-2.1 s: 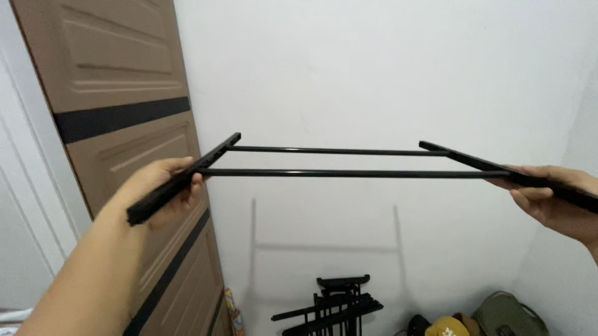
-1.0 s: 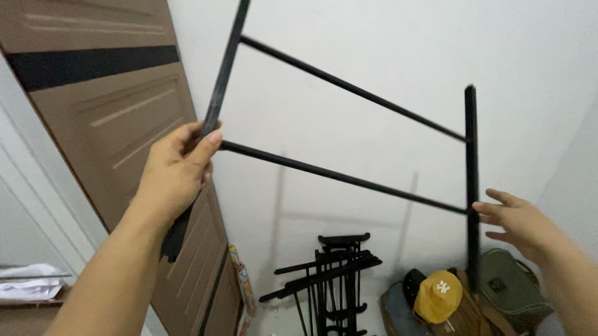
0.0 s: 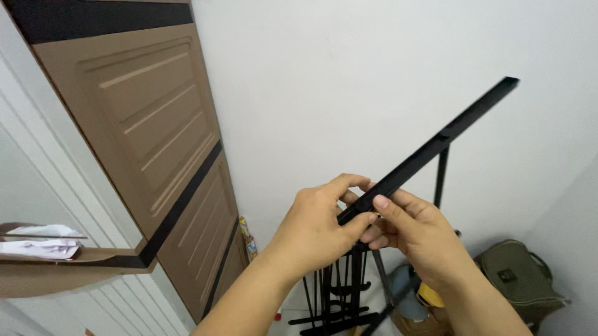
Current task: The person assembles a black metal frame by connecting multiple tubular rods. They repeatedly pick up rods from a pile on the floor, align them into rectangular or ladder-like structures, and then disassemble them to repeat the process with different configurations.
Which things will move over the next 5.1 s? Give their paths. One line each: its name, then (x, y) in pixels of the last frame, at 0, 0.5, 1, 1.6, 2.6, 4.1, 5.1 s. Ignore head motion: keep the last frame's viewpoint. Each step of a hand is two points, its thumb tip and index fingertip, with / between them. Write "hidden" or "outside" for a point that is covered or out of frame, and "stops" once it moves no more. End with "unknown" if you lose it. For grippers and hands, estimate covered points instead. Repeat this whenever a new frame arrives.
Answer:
black ladder-like frame: (406, 210) (389, 219) (399, 190) (441, 152) (415, 158) (360, 176) (350, 164)
left hand: (373, 216)/(368, 184) (350, 229)/(335, 238) (323, 223)/(322, 214) (340, 211)/(340, 203) (355, 179)/(349, 161) (338, 157)/(339, 150) (345, 134)/(346, 142)
right hand: (379, 198)/(361, 202) (360, 206)/(350, 204) (432, 204)/(427, 199) (449, 215)/(441, 208) (379, 150)/(375, 142) (384, 140)/(368, 151) (426, 169)/(413, 170)

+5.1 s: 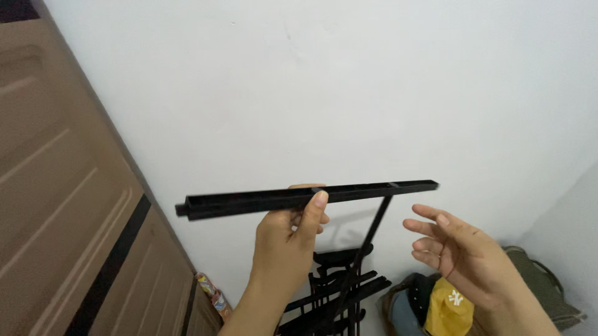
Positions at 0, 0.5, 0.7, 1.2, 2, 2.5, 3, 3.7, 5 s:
black ladder-like frame: (336, 243) (316, 232) (312, 226) (320, 258) (332, 321) outside hidden hidden hidden
bunch of black ladder frames: (336, 303) (336, 303) (336, 303) (336, 303) (336, 303) (314, 329) outside outside outside
left hand: (322, 194)/(323, 196) (309, 178)/(310, 179) (295, 172)/(301, 176) (278, 216)/(298, 237) (308, 296)/(315, 307) (299, 295)/(283, 283) (307, 334)/(291, 317) outside (327, 327)/(321, 321)
right hand: (442, 215)/(417, 209) (383, 195)/(363, 193) (369, 193)/(354, 194) (385, 219)/(365, 224) (345, 286)/(341, 289) (337, 322)/(324, 321) (330, 312)/(317, 315) (346, 333)/outside (352, 310)/(336, 316)

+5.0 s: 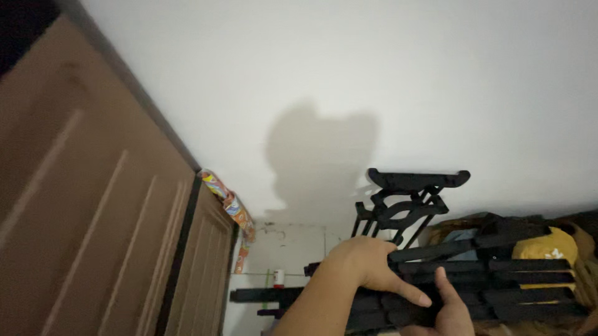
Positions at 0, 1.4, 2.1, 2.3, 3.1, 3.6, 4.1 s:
bunch of black ladder frames: (411, 289) (256, 295) (216, 294) (209, 281) stops
black rack section with curved ends: (388, 227) (388, 227) (388, 227) (388, 227) (374, 248) (294, 237) (306, 214)
left hand: (418, 307)/(392, 276) (252, 326)/(210, 298) outside/(203, 307) (238, 333)/(208, 281) (340, 294)/(324, 254) (322, 256)/(290, 214) (312, 291)/(284, 254)
right hand: (440, 267)/(410, 266) (263, 300)/(254, 304) (244, 301)/(249, 287) (369, 248)/(369, 213) (394, 248)/(385, 227) (335, 227)/(330, 211) (318, 201)/(316, 191)

